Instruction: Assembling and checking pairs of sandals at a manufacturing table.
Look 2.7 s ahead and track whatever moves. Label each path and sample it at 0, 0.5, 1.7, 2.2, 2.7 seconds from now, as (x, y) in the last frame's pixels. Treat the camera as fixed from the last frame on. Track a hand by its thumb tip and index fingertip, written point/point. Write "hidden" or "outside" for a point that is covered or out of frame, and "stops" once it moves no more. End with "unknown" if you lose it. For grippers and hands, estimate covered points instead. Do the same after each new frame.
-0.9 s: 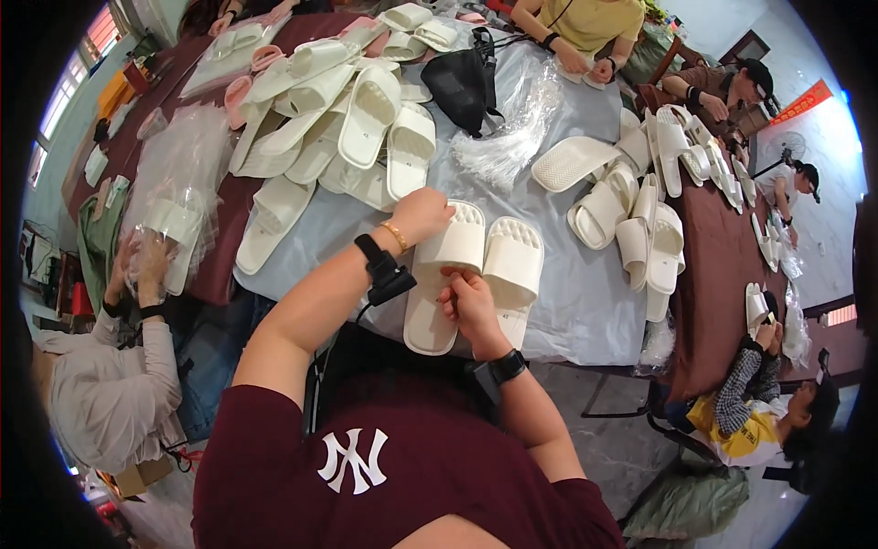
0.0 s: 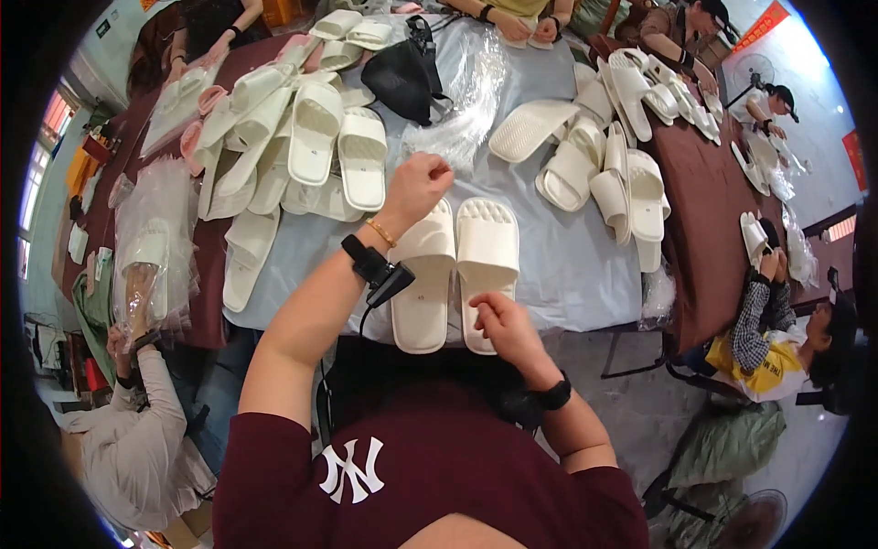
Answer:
left hand: (447, 174)/(444, 174) (482, 224)/(478, 222) (489, 225)/(485, 224) (491, 241)/(489, 241) (490, 223)/(487, 225)
right hand: (481, 307)/(472, 305) (493, 322)/(488, 313) (483, 287)/(484, 280) (472, 301)/(477, 287) (473, 335)/(474, 336)

